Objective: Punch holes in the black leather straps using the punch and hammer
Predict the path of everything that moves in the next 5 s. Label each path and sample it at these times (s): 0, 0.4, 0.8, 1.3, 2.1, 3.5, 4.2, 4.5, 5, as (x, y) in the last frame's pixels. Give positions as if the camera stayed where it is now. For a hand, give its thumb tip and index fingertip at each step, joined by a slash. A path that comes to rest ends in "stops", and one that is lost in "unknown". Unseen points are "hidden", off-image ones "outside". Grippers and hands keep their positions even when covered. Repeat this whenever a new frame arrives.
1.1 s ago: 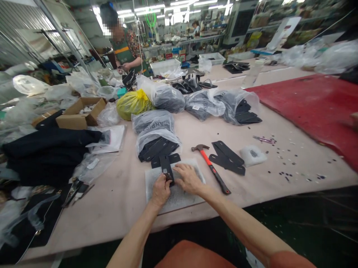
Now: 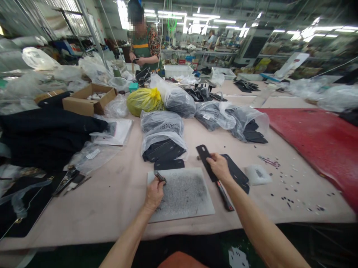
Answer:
red-handled claw hammer: (219, 183) (219, 183) (219, 183) (219, 183) (219, 183) (217, 179) (197, 177) (256, 147) (202, 178)
metal hole punch: (160, 177) (161, 177) (160, 177) (153, 173) (163, 173) (169, 174) stops
black leather strap: (207, 162) (240, 160) stops
black leather strap: (169, 165) (167, 164) (172, 157) (173, 195) (170, 196) (171, 199) stops
left hand: (162, 182)/(165, 180) (162, 182)/(165, 179) (162, 181)/(164, 179) (160, 178)/(161, 177) (168, 177)/(170, 174) (168, 178)/(170, 176) stops
right hand: (208, 160)/(208, 157) (182, 165)/(181, 161) (181, 160)/(181, 160) (178, 200)/(177, 188) (172, 204)/(177, 187) (215, 181)/(217, 179) (201, 178)/(206, 183) (224, 168)/(221, 174) (205, 178)/(211, 184)

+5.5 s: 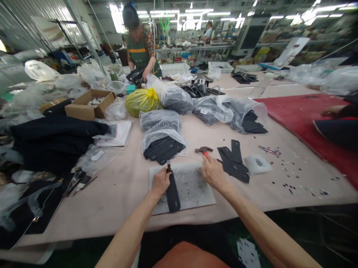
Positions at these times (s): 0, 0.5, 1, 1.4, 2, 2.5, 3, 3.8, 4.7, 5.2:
metal hole punch: (168, 167) (151, 163) (153, 168) (162, 172) (164, 173) (163, 175) (169, 176) (162, 174) (169, 175) (171, 175)
black leather strap: (172, 191) (170, 190) (170, 175) (168, 169) stops
left hand: (169, 173)/(170, 172) (160, 167)/(161, 167) (162, 172)/(163, 172) (167, 177)/(169, 174) (169, 178)/(171, 174) stops
right hand: (199, 169)/(200, 162) (169, 204)/(169, 181) (170, 193)/(169, 174) (174, 185)/(170, 172) (177, 183)/(171, 172) (177, 183)/(172, 172) (177, 183)/(171, 172) (177, 183)/(172, 171) (177, 183)/(172, 172) (213, 170)/(214, 165)

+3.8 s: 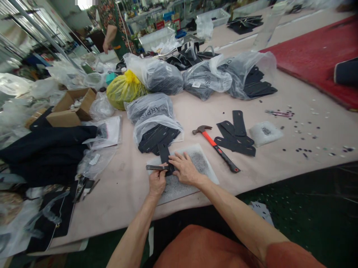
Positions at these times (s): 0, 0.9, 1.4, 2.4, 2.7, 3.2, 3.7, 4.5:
red-handled claw hammer: (216, 147) (216, 147) (216, 147) (188, 149) (186, 171) (202, 156) (201, 165) (197, 166)
metal hole punch: (157, 167) (166, 166) (168, 166) (167, 165) (168, 166) (166, 164) (165, 165) (147, 163)
left hand: (165, 169)/(167, 165) (167, 169)/(170, 165) (168, 169)/(170, 167) (168, 170)/(169, 167) (167, 170)/(169, 167) (168, 170)/(169, 168) (167, 169)/(169, 165) (156, 166)/(159, 164)
right hand: (175, 172)/(167, 162) (175, 173)/(168, 162) (212, 151)/(213, 145) (193, 169)/(200, 172) (193, 175)/(201, 179) (206, 165)/(213, 170) (190, 166)/(189, 157) (170, 172)/(171, 163)

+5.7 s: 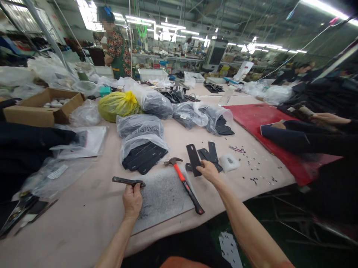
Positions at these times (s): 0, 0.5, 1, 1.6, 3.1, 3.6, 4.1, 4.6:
metal hole punch: (129, 182) (130, 182) (131, 182) (132, 181) (140, 172) (145, 176) (150, 174) (149, 174)
black leather strap: (194, 159) (208, 154) (208, 158) stops
black leather strap: hidden hidden (148, 164) (146, 166) (154, 198) stops
black leather strap: (193, 168) (205, 156) (203, 162) (203, 162) hidden hidden hidden hidden
left hand: (138, 184)/(138, 184) (138, 184)/(139, 183) (138, 184)/(140, 183) (138, 184)/(140, 183) (147, 176)/(148, 175) (150, 178)/(152, 176) stops
right hand: (196, 167)/(197, 166) (200, 160)/(204, 156) (154, 159)/(150, 155) (152, 158)/(147, 155) (157, 204)/(152, 189) stops

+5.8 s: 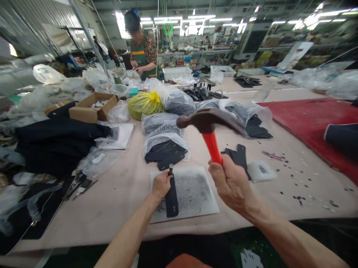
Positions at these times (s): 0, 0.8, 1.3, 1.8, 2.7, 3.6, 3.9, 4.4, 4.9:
red-handled claw hammer: (215, 153) (235, 154) (232, 191) (228, 191) (228, 191) (228, 191) (228, 191) (228, 196) (230, 195)
metal hole punch: (171, 170) (171, 171) (169, 170) (164, 166) (163, 181) stops
black leather strap: (171, 196) (171, 196) (171, 196) (171, 191) stops
left hand: (169, 176)/(171, 174) (169, 176)/(171, 174) (169, 175)/(170, 174) (167, 172)/(168, 172) (166, 185)/(169, 182) stops
right hand: (208, 169)/(209, 174) (218, 165)/(215, 171) (226, 184)/(227, 191) (163, 215)/(167, 190) (171, 174)/(170, 172) (170, 172)/(170, 173) (172, 164)/(172, 167) (219, 197)/(224, 207) outside

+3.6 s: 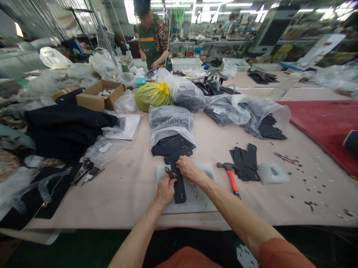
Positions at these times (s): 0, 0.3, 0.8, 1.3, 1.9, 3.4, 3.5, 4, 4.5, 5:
red-handled claw hammer: (235, 188) (235, 188) (236, 194) (237, 193) (237, 193) (237, 193) (237, 193) (236, 191) (238, 199) (220, 172)
metal hole punch: (171, 173) (171, 173) (171, 174) (170, 173) (170, 172) (172, 177) (173, 177) (177, 178) stops
black leather strap: (178, 183) (178, 183) (179, 182) (179, 182) (179, 183) (176, 170) stops
left hand: (173, 179)/(176, 176) (173, 179)/(176, 177) (173, 179)/(177, 177) (174, 179)/(176, 175) (175, 177)/(177, 175) (178, 181)/(180, 179) stops
right hand: (177, 165)/(177, 167) (180, 157)/(179, 161) (229, 195)/(233, 205) outside (187, 202)/(186, 186) (182, 188)/(183, 176) (182, 188)/(182, 176) (225, 184)/(228, 178) (230, 187)/(233, 190) (228, 183)/(232, 189)

